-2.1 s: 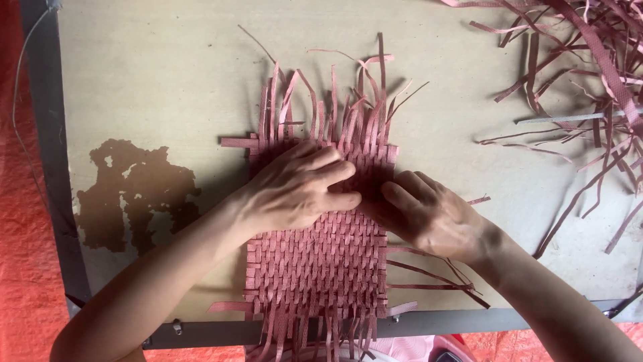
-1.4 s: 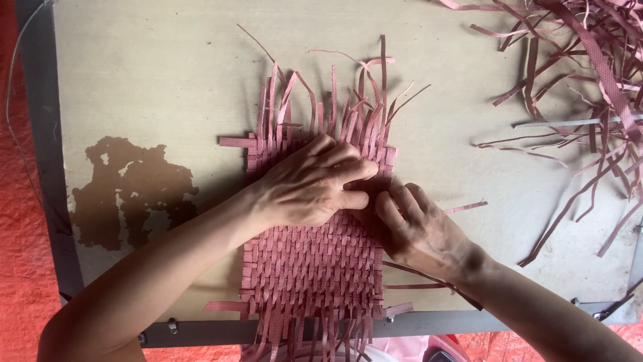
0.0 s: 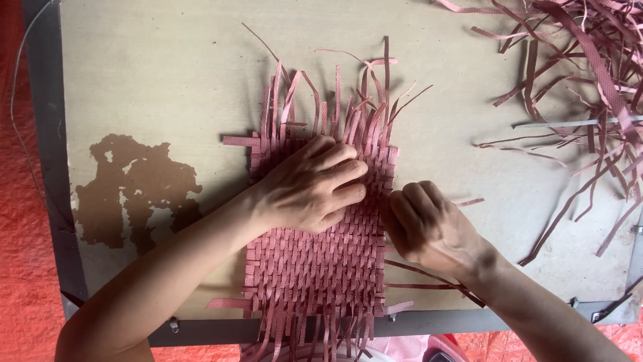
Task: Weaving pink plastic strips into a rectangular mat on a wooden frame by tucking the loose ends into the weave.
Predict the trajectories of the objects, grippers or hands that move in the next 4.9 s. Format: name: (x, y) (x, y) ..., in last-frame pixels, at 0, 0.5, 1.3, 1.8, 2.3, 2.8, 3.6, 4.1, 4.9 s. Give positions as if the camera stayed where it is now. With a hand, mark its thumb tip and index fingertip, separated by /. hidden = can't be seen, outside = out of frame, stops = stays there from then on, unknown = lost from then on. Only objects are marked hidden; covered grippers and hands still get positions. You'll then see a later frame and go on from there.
left hand: (343, 197)/(355, 192) (341, 187)/(355, 190) (345, 173)/(350, 182) (337, 210)/(348, 197) (348, 216)/(350, 194) (349, 217)/(354, 192) (341, 223)/(352, 197) stops
right hand: (396, 203)/(399, 214) (380, 205)/(394, 211) (350, 200)/(354, 202) (395, 211)/(400, 202) (391, 200)/(385, 199) (386, 202)/(381, 203) (382, 208)/(383, 201) (386, 205)/(386, 196) (378, 208)/(379, 200)

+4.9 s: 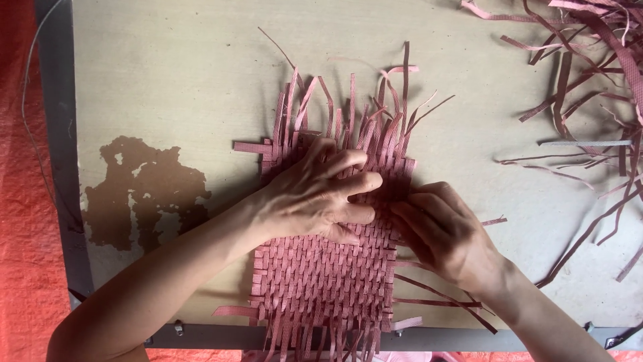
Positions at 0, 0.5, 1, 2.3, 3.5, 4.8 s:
left hand: (348, 239)/(356, 207) (349, 236)/(352, 210) (349, 237)/(356, 207) (348, 247)/(354, 198) (353, 247)/(342, 210) (352, 245)/(336, 212)
right hand: (391, 223)/(392, 215) (398, 216)/(397, 215) (388, 219)/(389, 216) (380, 214)/(371, 212) (404, 220)/(360, 214) (398, 214)/(400, 216)

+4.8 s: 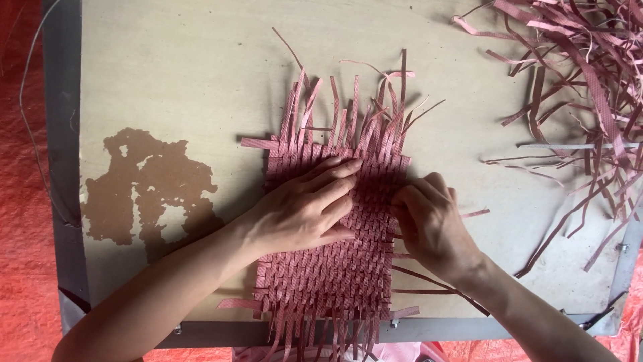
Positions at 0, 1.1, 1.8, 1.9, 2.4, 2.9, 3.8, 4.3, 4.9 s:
left hand: (356, 236)/(341, 204) (354, 230)/(355, 206) (348, 240)/(351, 208) (344, 243)/(352, 207) (337, 247)/(353, 205) (336, 247)/(359, 202) (353, 251)/(373, 200) (353, 251)/(370, 205) (360, 250)/(371, 205)
right hand: (396, 209)/(398, 210) (410, 213)/(411, 222) (405, 214)/(407, 215) (405, 213)/(408, 213) (405, 213)/(409, 210) (393, 222)/(361, 210) (400, 220)/(403, 209) (396, 209)/(398, 212) (404, 208)/(407, 210)

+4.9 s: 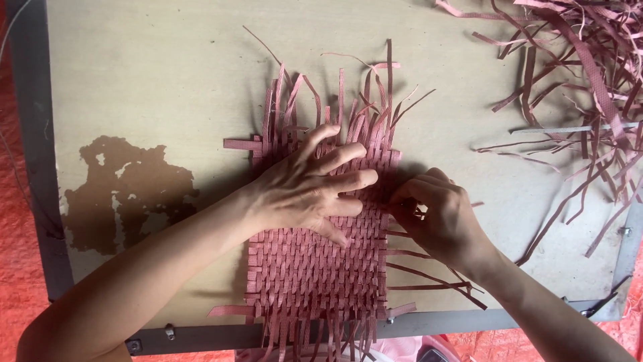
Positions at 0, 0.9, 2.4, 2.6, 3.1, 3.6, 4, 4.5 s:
pink woven mat: (320, 230) (319, 230) (320, 229) (321, 229) (354, 214) (355, 218) (366, 217) (357, 218)
left hand: (348, 249)/(358, 202) (349, 247)/(358, 204) (350, 254)/(342, 195) (344, 196)/(340, 187) (319, 221)/(321, 190) (326, 193)/(334, 192) (337, 227)/(335, 196) (339, 233)/(345, 196)
right hand: (392, 204)/(395, 206) (383, 197)/(389, 211) (384, 199)/(357, 195) (382, 211)/(342, 202) (436, 185)/(383, 175) (359, 219)/(358, 199) (362, 216)/(361, 205) (349, 223)/(351, 208)

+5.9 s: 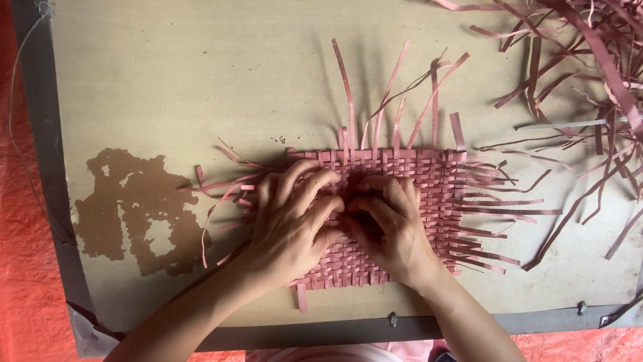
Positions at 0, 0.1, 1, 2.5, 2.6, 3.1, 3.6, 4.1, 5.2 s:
left hand: (341, 234)/(337, 206) (341, 234)/(337, 207) (345, 233)/(336, 209) (347, 234)/(338, 209) (347, 234)/(338, 211) (344, 233)/(338, 210) (344, 233)/(338, 211) (345, 239)/(335, 196) (348, 242)/(333, 194)
right hand: (348, 222)/(352, 209) (347, 224)/(351, 209) (349, 169)/(352, 161) (356, 203)/(350, 162) (349, 203)/(349, 140) (355, 153)/(354, 155) (351, 165)/(353, 163) (349, 216)/(350, 207) (355, 267)/(351, 267)

